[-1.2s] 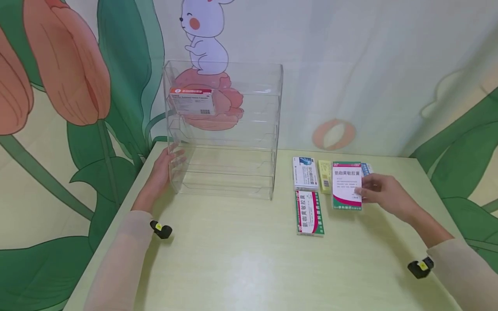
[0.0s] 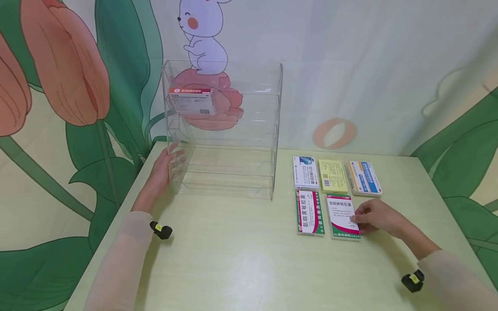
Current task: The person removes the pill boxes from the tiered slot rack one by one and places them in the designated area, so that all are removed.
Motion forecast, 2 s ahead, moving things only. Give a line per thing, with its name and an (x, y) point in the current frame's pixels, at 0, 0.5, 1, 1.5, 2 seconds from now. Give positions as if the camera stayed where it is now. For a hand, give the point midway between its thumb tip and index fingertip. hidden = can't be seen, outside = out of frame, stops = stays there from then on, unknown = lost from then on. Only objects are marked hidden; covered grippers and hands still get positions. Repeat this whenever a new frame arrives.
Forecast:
right hand: (343, 214) (343, 211) (305, 162) (243, 130) (198, 107)

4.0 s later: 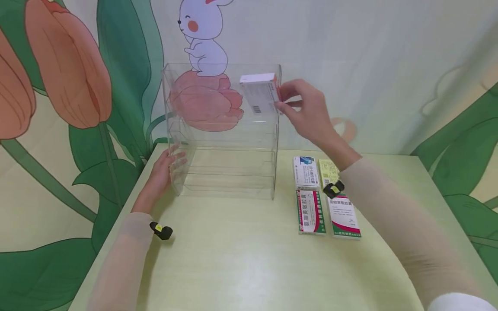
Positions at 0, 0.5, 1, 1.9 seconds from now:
white pill box with red stripe: (261, 94) (356, 144) (384, 199) (378, 217)
right hand: (275, 103) (360, 149) (383, 197) (379, 213)

